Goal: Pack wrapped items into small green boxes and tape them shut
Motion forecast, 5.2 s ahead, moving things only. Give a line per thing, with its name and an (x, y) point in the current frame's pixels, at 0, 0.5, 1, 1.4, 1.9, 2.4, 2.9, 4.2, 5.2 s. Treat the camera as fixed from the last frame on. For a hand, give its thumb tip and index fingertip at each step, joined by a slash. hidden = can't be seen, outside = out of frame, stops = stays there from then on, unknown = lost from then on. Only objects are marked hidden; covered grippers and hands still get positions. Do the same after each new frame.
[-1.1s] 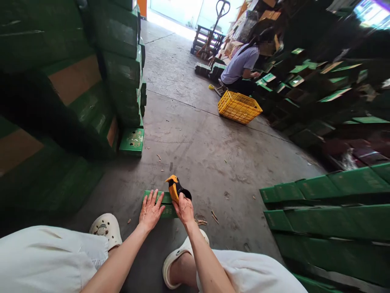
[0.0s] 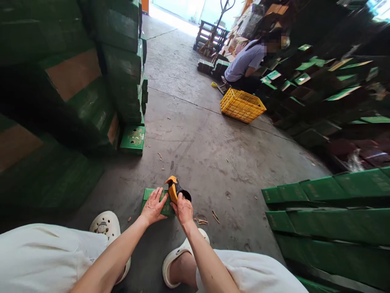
yellow tape dispenser: (176, 190) (176, 186) (172, 189) (169, 192) (173, 190) (165, 192) (164, 195) (165, 196) (168, 196)
left hand: (165, 215)/(167, 195) (163, 212)/(165, 196) (163, 211)/(165, 195) (160, 214)/(163, 195) (156, 214)/(162, 195) (157, 212)/(161, 193) (148, 182)/(153, 189) (147, 187)/(148, 193) (131, 181)/(133, 186)

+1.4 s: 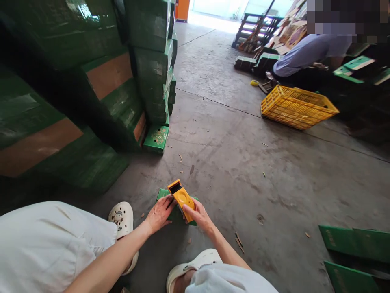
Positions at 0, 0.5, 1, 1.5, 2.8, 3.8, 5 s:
yellow tape dispenser: (182, 199) (187, 199) (178, 198) (176, 202) (177, 203) (180, 203) (174, 198)
left hand: (171, 221)/(177, 200) (168, 220)/(176, 201) (168, 218)/(175, 198) (162, 184)/(167, 192) (161, 188)/(161, 195) (147, 179)/(148, 185) (142, 185)/(145, 191)
right hand: (183, 205)/(182, 203) (186, 202)/(185, 201) (178, 200)/(179, 202) (177, 200)/(177, 205) (177, 203)/(180, 209) (180, 204)/(183, 211) (169, 193)/(180, 205)

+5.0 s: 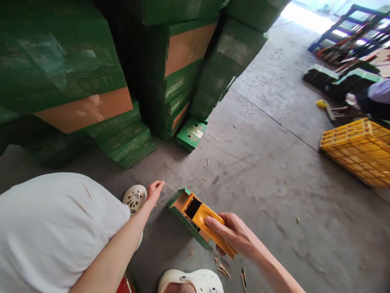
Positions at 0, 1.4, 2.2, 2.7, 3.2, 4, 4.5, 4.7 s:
small green box with flaps: (190, 218) (190, 218) (197, 234) (195, 231) (194, 229) (193, 226) (194, 223) (194, 221)
yellow tape dispenser: (207, 222) (206, 220) (206, 227) (196, 213) (212, 228) (211, 219) (227, 240) (240, 263)
left hand: (164, 181)/(164, 187) (173, 203)/(177, 189) (181, 221)/(185, 201) unknown
right hand: (206, 216)/(211, 233) (200, 210)/(213, 230) (197, 217)/(209, 237) (190, 207)/(202, 222) (204, 224)/(225, 238) (197, 212)/(217, 231) (210, 229)/(230, 249) (230, 255)/(252, 275)

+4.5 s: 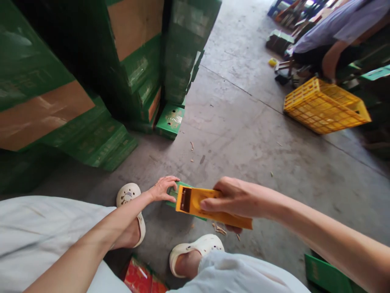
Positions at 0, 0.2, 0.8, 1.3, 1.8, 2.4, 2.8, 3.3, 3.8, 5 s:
small green box with flaps: (188, 201) (189, 200) (197, 205) (198, 208) (198, 209) (199, 209) (200, 209) (201, 212) (196, 210) (204, 212)
yellow tape dispenser: (212, 207) (227, 220) (235, 226) (238, 231) (236, 235) (234, 224) (228, 220) (229, 220) (233, 224) (225, 218)
right hand: (196, 203)/(216, 213) (218, 217)/(237, 226) (228, 224)/(244, 232) (231, 230)/(245, 239) (230, 234)/(244, 243) (228, 223)/(239, 228) (222, 218)/(233, 221) (221, 218)/(231, 222) (226, 223)/(235, 225) (221, 219)/(226, 216)

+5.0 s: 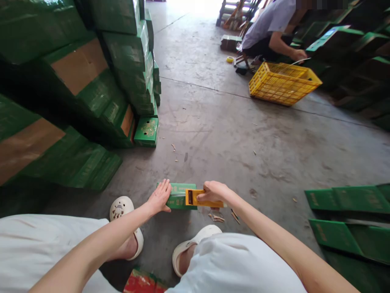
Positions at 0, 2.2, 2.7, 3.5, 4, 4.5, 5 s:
small green box with flaps: (179, 196) (176, 195) (177, 198) (164, 199) stops
yellow tape dispenser: (204, 199) (202, 197) (202, 199) (208, 208) (217, 210) (219, 210) (225, 216)
left hand: (168, 213)/(173, 187) (181, 215)/(185, 198) (184, 216)/(182, 186) (171, 210)/(177, 187) (171, 213)/(184, 198) (183, 215)/(185, 190) (181, 215)/(185, 192)
right hand: (199, 199)/(205, 197) (197, 199)/(202, 194) (198, 201)/(202, 197) (205, 208)/(214, 211) (215, 210)/(222, 213) (217, 209)/(223, 211) (222, 216)/(232, 220)

